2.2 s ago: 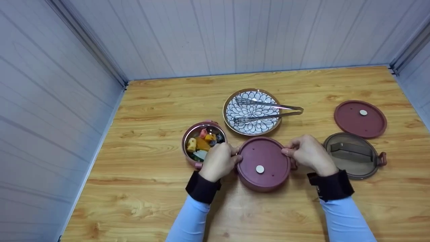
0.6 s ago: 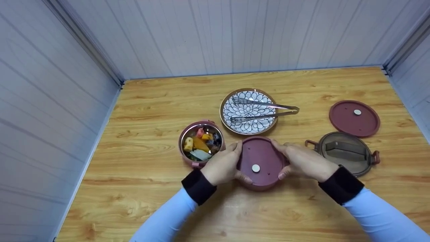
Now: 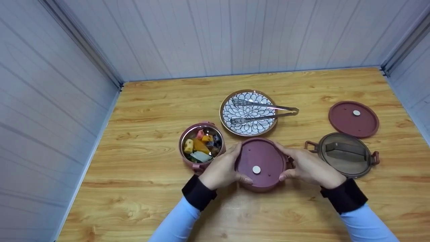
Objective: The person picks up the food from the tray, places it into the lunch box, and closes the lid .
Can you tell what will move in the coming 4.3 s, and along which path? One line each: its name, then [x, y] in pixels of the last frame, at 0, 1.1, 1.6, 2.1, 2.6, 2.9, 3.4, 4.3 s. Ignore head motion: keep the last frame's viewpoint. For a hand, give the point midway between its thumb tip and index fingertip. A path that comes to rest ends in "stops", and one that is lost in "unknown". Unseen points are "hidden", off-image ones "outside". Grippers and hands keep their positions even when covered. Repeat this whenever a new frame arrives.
left hand: [245, 159] [245, 159] [245, 159] [250, 160] [250, 159] [247, 159] [242, 160] [233, 150]

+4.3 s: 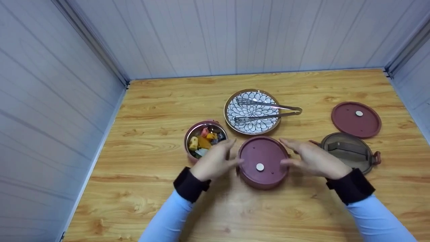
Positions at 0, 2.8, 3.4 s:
maroon round lid with white valve: [356, 120] hidden [296, 83]
left hand: [237, 147] [185, 137] [185, 138]

